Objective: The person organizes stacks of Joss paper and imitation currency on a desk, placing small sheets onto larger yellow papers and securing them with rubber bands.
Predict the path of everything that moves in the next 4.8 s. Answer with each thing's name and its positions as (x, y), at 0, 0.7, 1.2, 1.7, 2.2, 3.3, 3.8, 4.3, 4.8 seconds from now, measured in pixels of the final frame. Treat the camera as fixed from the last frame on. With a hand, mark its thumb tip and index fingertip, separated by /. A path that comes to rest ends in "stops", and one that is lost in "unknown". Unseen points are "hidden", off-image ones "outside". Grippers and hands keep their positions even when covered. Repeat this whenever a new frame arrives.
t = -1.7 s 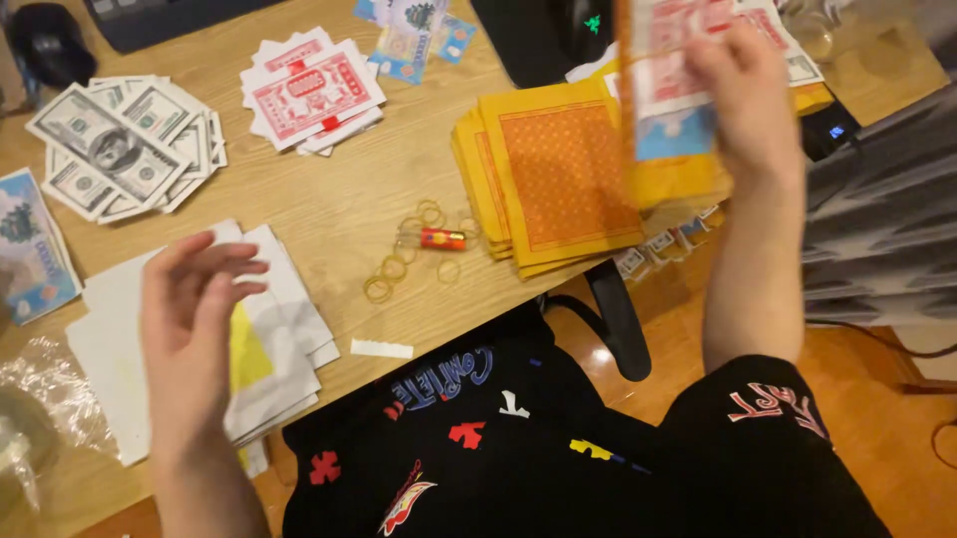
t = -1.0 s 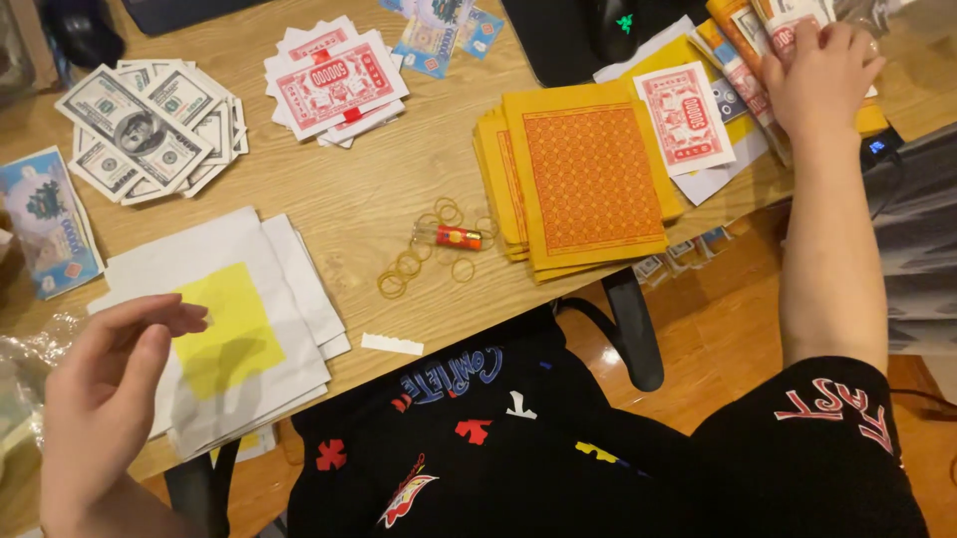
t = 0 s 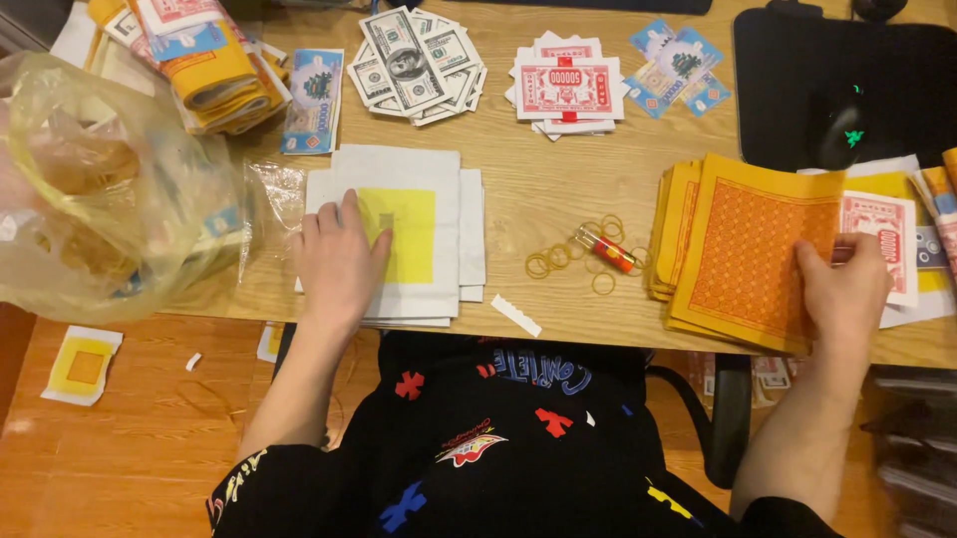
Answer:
orange patterned joss paper: (760, 254) (815, 256) (716, 209) (735, 185) (709, 208) (642, 128) (684, 192) (646, 182) (657, 99)
white joss paper with yellow square: (392, 235) (373, 217) (577, 294) (605, 259) (593, 236) (607, 234) (633, 254) (635, 257) (637, 193)
left hand: (386, 235)/(347, 194) (341, 206)/(345, 187) (542, 208)/(561, 212) (587, 228)/(580, 203) (577, 182)/(564, 170) (590, 185)/(554, 144) (599, 221)/(572, 226) (566, 263)/(566, 208) (546, 204)/(551, 188)
right hand: (801, 244)/(833, 248) (865, 250)/(872, 215) (756, 228)/(802, 150) (708, 220)/(727, 157) (692, 226)/(699, 164) (677, 220)/(685, 181) (740, 290)/(709, 214) (719, 225)/(697, 209) (726, 191)/(725, 165)

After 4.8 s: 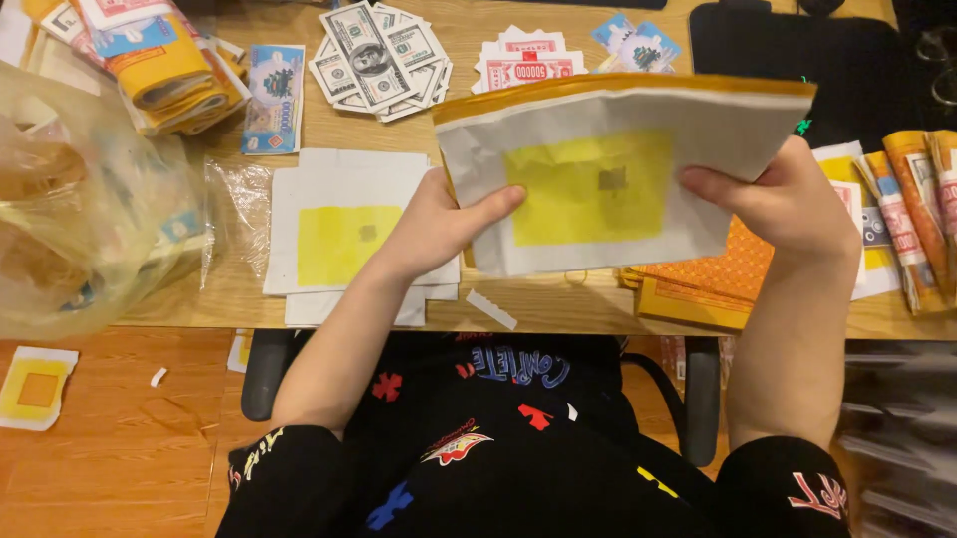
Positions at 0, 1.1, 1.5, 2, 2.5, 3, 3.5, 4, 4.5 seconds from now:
orange patterned joss paper: (621, 90) (571, 196) (562, 206) (418, 149) (426, 156) (430, 165) (444, 176) (478, 193) (491, 181)
white joss paper with yellow square: (606, 182) (629, 162) hidden hidden hidden hidden hidden hidden hidden
blue imitation banknote: (640, 54) (640, 54) (640, 54) (630, 65) (617, 68) (621, 73) (636, 71) (603, 124) (489, 233)
left hand: (518, 195)/(522, 180) (553, 190)/(561, 169) (561, 205)/(560, 176) (415, 144)/(422, 132) (423, 148)/(429, 135) (425, 152)/(433, 144) (438, 161)/(445, 152) (474, 179)/(476, 169) (494, 197)/(495, 196)
right hand: (689, 178)/(688, 152) (666, 132)/(615, 114) (570, 171)/(570, 136) (642, 77)/(638, 81) (626, 101)/(605, 59) (623, 89)/(635, 69) (624, 90)/(648, 65) (582, 106)/(601, 85) (471, 251)/(462, 230)

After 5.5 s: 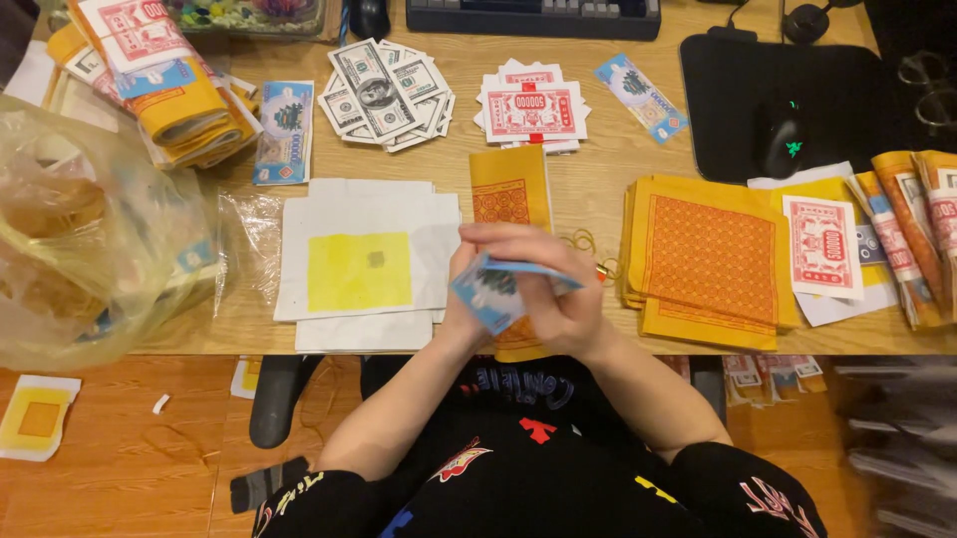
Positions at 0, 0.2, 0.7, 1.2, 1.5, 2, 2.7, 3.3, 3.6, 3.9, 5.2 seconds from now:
orange patterned joss paper: (513, 217) (520, 247) (519, 225) (476, 227) (467, 210) (461, 198) (233, 151) (267, 143) (285, 157) (304, 159) (324, 154)
blue imitation banknote: (505, 287) (568, 254) (527, 258) (519, 236) (505, 231) (496, 227) (229, 156) (253, 148) (283, 170) (303, 176) (322, 160)
imitation dollar bills: (372, 88) (372, 88) (372, 88) (372, 88) (372, 88) (372, 88) (360, 74) (315, 93) (330, 145) (362, 163) hidden
left hand: (508, 229)/(511, 223) (513, 244)/(510, 239) (514, 250)/(521, 245) (488, 217)/(488, 201) (475, 208)/(475, 190) (477, 208)/(461, 183) (225, 164)/(203, 135) (263, 156)/(246, 124) (283, 170)/(251, 129) (300, 174)/(278, 137) (319, 165)/(303, 131)
right hand: (512, 262)/(484, 250) (536, 251)/(530, 221) (481, 264)/(459, 239) (515, 224)/(521, 187) (505, 223)/(529, 167) (499, 216)/(521, 154) (349, 89)/(374, 74) (354, 93)/(336, 86) (358, 175)/(322, 142) (396, 171)/(372, 144) (543, 140)/(519, 94)

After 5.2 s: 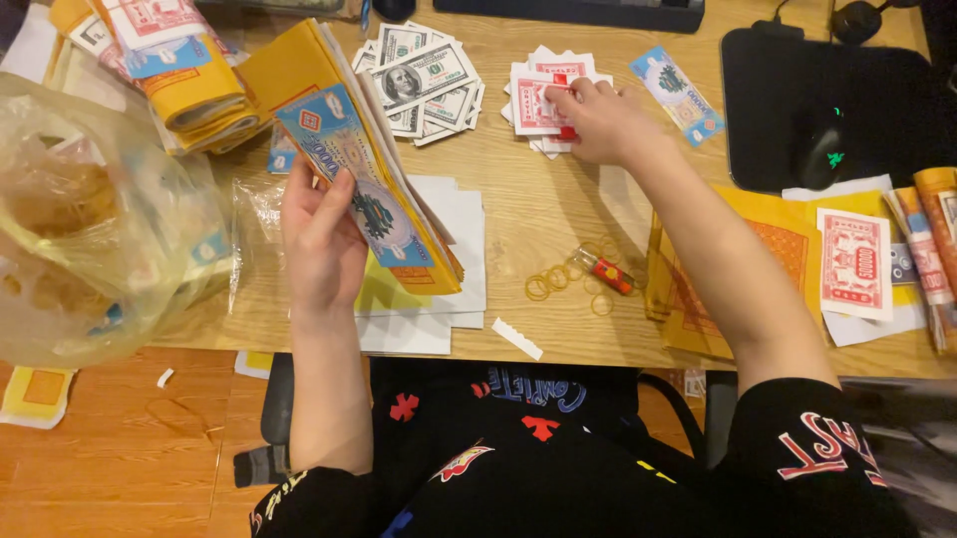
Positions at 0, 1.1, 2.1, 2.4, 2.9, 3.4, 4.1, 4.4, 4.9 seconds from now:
orange patterned joss paper: (351, 161) (492, 243) (564, 250) (518, 246) (481, 240) (529, 272) (563, 302) (544, 260) (612, 240)
blue imitation banknote: (354, 176) (479, 167) (558, 239) (515, 209) (470, 189) (522, 227) (556, 256) (538, 209) (582, 224)
red and white banded notes: (556, 102) (531, 224) (560, 274) (521, 259) (489, 251) (526, 285) (556, 318) (547, 274) (612, 271)
rubber band: hidden hidden hidden hidden (571, 275) (571, 270) (605, 274) (601, 270) (604, 257)
left hand: (346, 174)/(328, 135) (479, 219)/(472, 175) (552, 268)/(532, 211) (515, 245)/(504, 211) (464, 219)/(462, 182) (512, 247)/(519, 221) (546, 280)/(554, 248) (528, 243)/(528, 209) (595, 266)/(564, 243)
right hand: (572, 141)/(550, 91) (548, 250)/(512, 213) (568, 261)/(581, 245) (577, 287)/(558, 250) (563, 280)/(566, 276) (577, 262)/(575, 255) (614, 283)/(605, 296) (612, 262)/(616, 216) (598, 240)/(620, 237)

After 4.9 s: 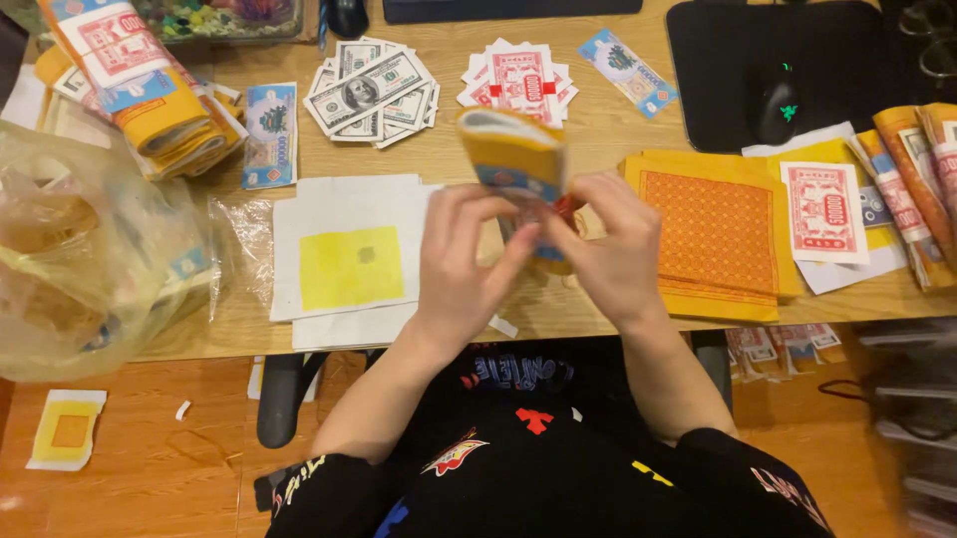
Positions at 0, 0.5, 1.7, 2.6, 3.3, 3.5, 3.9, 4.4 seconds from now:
orange patterned joss paper: (519, 179) (491, 180) (556, 177) (503, 198) outside outside outside hidden
blue imitation banknote: (516, 182) hidden (565, 139) (489, 178) hidden hidden hidden hidden
red and white banded notes: (538, 217) (530, 162) (551, 202) (533, 227) outside outside outside hidden
rubber band: (546, 214) (531, 203) (551, 195) (523, 230) hidden hidden hidden hidden
left hand: (529, 218)/(497, 200) (521, 233)/(545, 239) (514, 218)/(492, 158) (474, 200)/(478, 174) (362, 182)/(377, 181) (386, 194)/(405, 197) (408, 213)/(421, 215) (360, 304)/(388, 251)
right hand: (538, 199)/(556, 192) (539, 191)/(540, 183) (570, 188)/(565, 179) (544, 270)/(544, 257) outside outside (742, 289)/(722, 232) (711, 285)/(697, 221)

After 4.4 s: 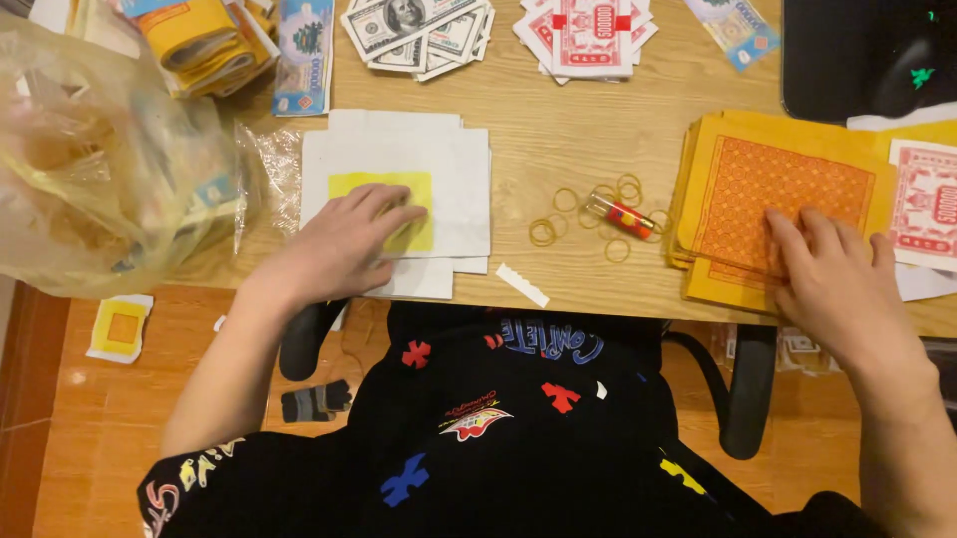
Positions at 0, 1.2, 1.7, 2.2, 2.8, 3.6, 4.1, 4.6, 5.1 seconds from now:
orange patterned joss paper: (785, 209) (815, 165) (875, 33) (819, 95) outside (798, 103) (656, 60) (680, 161) (680, 32)
white joss paper with yellow square: (383, 206) (393, 166) (675, 186) (644, 155) (651, 151) (643, 149) (643, 180) (638, 231) (650, 154)
left hand: (389, 266)/(422, 213) (373, 183)/(395, 148) (590, 127)/(595, 137) (607, 84)/(597, 108) (602, 102)/(588, 134) (589, 91)/(583, 94) (611, 140)/(591, 168) (606, 196)/(581, 185) (552, 171)/(563, 135)
right hand: (778, 288)/(777, 214) (863, 223)/(856, 162) (829, 159)/(900, 92) (734, 163)/(729, 118) (776, 148)/(733, 89) (714, 148)/(715, 116) (736, 185)/(730, 144) (748, 203)/(745, 213) (772, 149)/(765, 142)

